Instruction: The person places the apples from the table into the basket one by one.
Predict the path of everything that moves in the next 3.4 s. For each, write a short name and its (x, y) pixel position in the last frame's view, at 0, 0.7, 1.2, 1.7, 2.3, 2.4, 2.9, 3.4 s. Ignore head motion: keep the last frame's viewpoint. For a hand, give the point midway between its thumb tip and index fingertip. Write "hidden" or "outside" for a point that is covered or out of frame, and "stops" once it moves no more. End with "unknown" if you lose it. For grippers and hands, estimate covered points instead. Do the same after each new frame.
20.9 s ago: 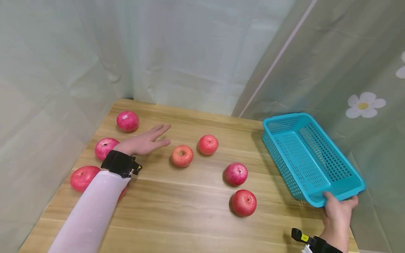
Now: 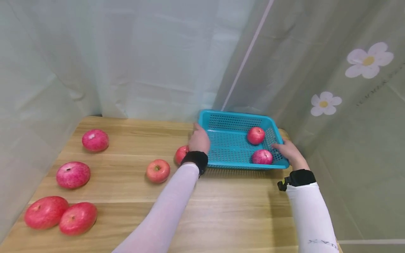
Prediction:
red apple: (182, 155) (182, 155) (182, 155) hidden hidden hidden (195, 139) (213, 133)
left hand: (192, 129) (193, 123) (184, 142) (184, 152) (183, 149) (183, 147) (189, 134) (211, 135)

